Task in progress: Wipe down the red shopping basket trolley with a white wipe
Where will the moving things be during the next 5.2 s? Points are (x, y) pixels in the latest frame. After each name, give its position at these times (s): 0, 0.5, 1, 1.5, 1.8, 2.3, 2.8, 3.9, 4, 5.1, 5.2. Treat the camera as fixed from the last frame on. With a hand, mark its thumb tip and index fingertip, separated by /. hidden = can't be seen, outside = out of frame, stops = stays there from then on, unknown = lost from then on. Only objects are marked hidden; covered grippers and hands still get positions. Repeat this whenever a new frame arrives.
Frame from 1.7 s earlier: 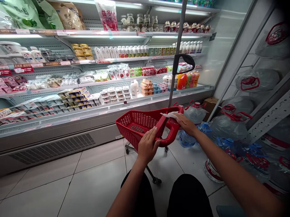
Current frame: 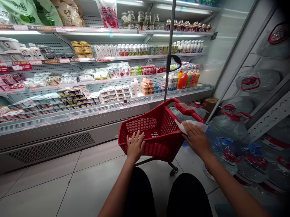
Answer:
red shopping basket trolley: (156, 133) (160, 129) (160, 128) (155, 126) (155, 128) (157, 127) (157, 125) (163, 131) stops
white wipe: (189, 126) (167, 135) (178, 124) (163, 137) (160, 153) (176, 142) (172, 149) (194, 143) (195, 141) (154, 131) (154, 132)
left hand: (144, 141)/(145, 133) (155, 143)/(153, 133) (146, 145)/(144, 137) (161, 156)/(158, 142) (155, 157)/(151, 139) (156, 148)/(157, 137) (166, 157)/(166, 141) (155, 133)/(157, 126) (158, 135)/(159, 127) (158, 133)/(158, 120) (156, 133)/(156, 121)
right hand: (185, 135)/(183, 123) (169, 142)/(160, 133) (180, 130)/(175, 121) (163, 143)/(156, 136) (163, 164)/(156, 155) (176, 148)/(174, 139) (166, 157)/(163, 147) (196, 151)/(198, 140) (194, 147)/(196, 137) (142, 139)/(137, 131) (143, 138)/(139, 130)

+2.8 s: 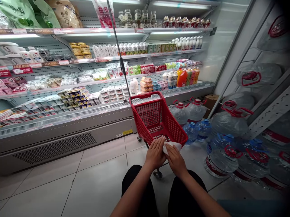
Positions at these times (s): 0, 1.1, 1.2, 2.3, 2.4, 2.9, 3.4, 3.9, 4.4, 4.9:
red shopping basket trolley: (156, 123) (163, 129) (164, 129) (164, 127) (164, 128) (161, 127) (161, 127) (159, 125) (154, 124) (153, 126)
white wipe: (172, 146) (194, 140) (195, 137) (153, 129) (154, 130) (183, 136) (180, 135) (181, 137) (169, 145) (178, 140)
left hand: (166, 154)/(166, 139) (155, 131)/(157, 124) (158, 133)/(159, 125) (157, 131)/(157, 118) (155, 131)/(155, 119) (157, 135)/(157, 126) (157, 135)/(157, 124) (166, 139)/(167, 129) (153, 134)/(151, 125) (152, 141)/(151, 131)
right hand: (166, 154)/(163, 144) (196, 147)/(198, 137) (194, 144)/(196, 134) (142, 137)/(137, 130) (143, 136)/(139, 128) (180, 141)/(176, 130) (176, 140)/(171, 130) (177, 141)/(175, 132) (172, 154)/(166, 142) (182, 146)/(176, 138)

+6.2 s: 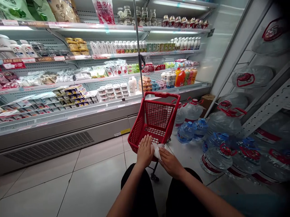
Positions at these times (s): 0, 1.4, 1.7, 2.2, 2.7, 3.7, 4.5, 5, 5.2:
red shopping basket trolley: (153, 125) (151, 128) (150, 128) (148, 128) (147, 127) (148, 124) (158, 123) stops
white wipe: (158, 150) (157, 130) (162, 128) (160, 128) (171, 114) (155, 129) (173, 140) (169, 146) (180, 142)
left hand: (152, 146)/(152, 137) (152, 141)/(147, 133) (158, 145)/(154, 134) (155, 145)/(151, 132) (157, 145)/(154, 133) (153, 146)/(150, 132) (158, 144)/(155, 131) (164, 150)/(162, 135) (159, 149)/(157, 133)
right hand: (160, 160)/(154, 152) (162, 138)/(157, 129) (169, 135)/(162, 128) (167, 136)/(161, 127) (175, 119)/(172, 112) (159, 136)/(155, 128) (175, 148)/(174, 138) (168, 155)/(164, 144) (181, 151)/(179, 140)

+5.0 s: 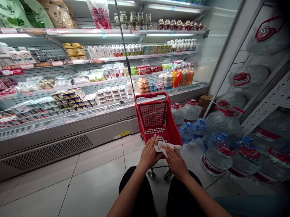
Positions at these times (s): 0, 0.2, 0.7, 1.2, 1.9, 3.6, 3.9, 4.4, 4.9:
red shopping basket trolley: (156, 124) (157, 125) (153, 123) (150, 123) (149, 124) (167, 131) (166, 130) (167, 131) (164, 130)
white wipe: (167, 148) (178, 143) (179, 135) (165, 145) (169, 138) (160, 132) (182, 138) (166, 135) (193, 141)
left hand: (162, 152)/(160, 137) (157, 151)/(154, 135) (159, 148)/(157, 137) (155, 153)/(157, 139) (151, 144)/(156, 132) (157, 137)/(157, 124) (155, 136)/(155, 126) (158, 136)/(156, 125) (154, 136)/(153, 126)
right hand: (166, 157)/(162, 146) (179, 152)/(177, 141) (181, 141)/(179, 132) (161, 155)/(158, 144) (166, 145)/(165, 135) (153, 139)/(150, 129) (180, 143)/(177, 132) (162, 141)/(160, 130) (193, 149)/(191, 138)

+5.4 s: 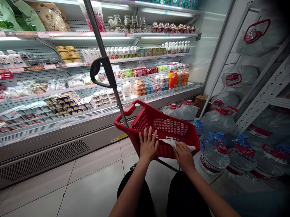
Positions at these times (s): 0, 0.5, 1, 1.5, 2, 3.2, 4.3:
red shopping basket trolley: (158, 131) (154, 131) (157, 132) (161, 133) (159, 141) (162, 140) (165, 139)
white wipe: (177, 144) (178, 154) (179, 163) (179, 163) (186, 171) (175, 147) (204, 124)
left hand: (157, 141)/(157, 130) (155, 142)/(149, 132) (161, 143)/(157, 133) (168, 149)/(165, 139) (163, 165)/(161, 150) (164, 162)/(158, 149) (159, 155)/(160, 146)
right hand: (176, 149)/(173, 140) (183, 163)/(179, 155) (189, 168)/(179, 158) (190, 171)/(179, 159) (199, 169)/(184, 162) (176, 153)/(169, 145) (211, 124)/(210, 123)

